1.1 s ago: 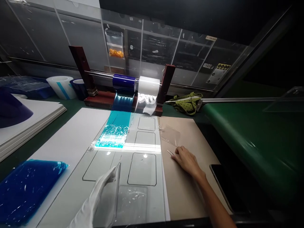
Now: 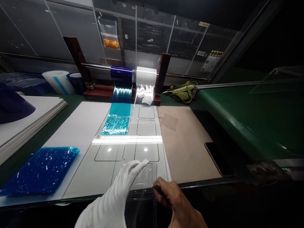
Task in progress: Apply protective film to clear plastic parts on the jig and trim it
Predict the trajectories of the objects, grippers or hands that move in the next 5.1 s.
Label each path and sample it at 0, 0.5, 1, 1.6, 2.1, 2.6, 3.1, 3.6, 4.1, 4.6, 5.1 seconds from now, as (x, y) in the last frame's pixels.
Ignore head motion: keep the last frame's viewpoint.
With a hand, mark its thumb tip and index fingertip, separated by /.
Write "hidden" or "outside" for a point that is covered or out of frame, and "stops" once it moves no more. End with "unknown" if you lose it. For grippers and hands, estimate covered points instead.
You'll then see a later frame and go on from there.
clear plastic plate: (142, 195) (155, 190) (152, 175) (151, 179) (146, 171) (140, 176) (140, 155) (135, 146) (136, 146) (133, 146) (132, 150)
white craft knife: (156, 189) (168, 188) (192, 159) (194, 161) stops
left hand: (138, 181)/(149, 161) (152, 183)/(159, 159) (146, 185)/(147, 147) (148, 192)/(143, 151) (143, 183)/(135, 148) (113, 161)/(157, 167) (102, 157)/(135, 151) unknown
right hand: outside/(156, 205) outside/(169, 207) (181, 165)/(188, 166) (163, 181)/(164, 181) (186, 217)/(187, 209) (145, 198)/(152, 148) (149, 167)/(150, 134) (145, 156)/(141, 130) (146, 155)/(142, 131) (140, 157)/(144, 126) (138, 162)/(142, 129)

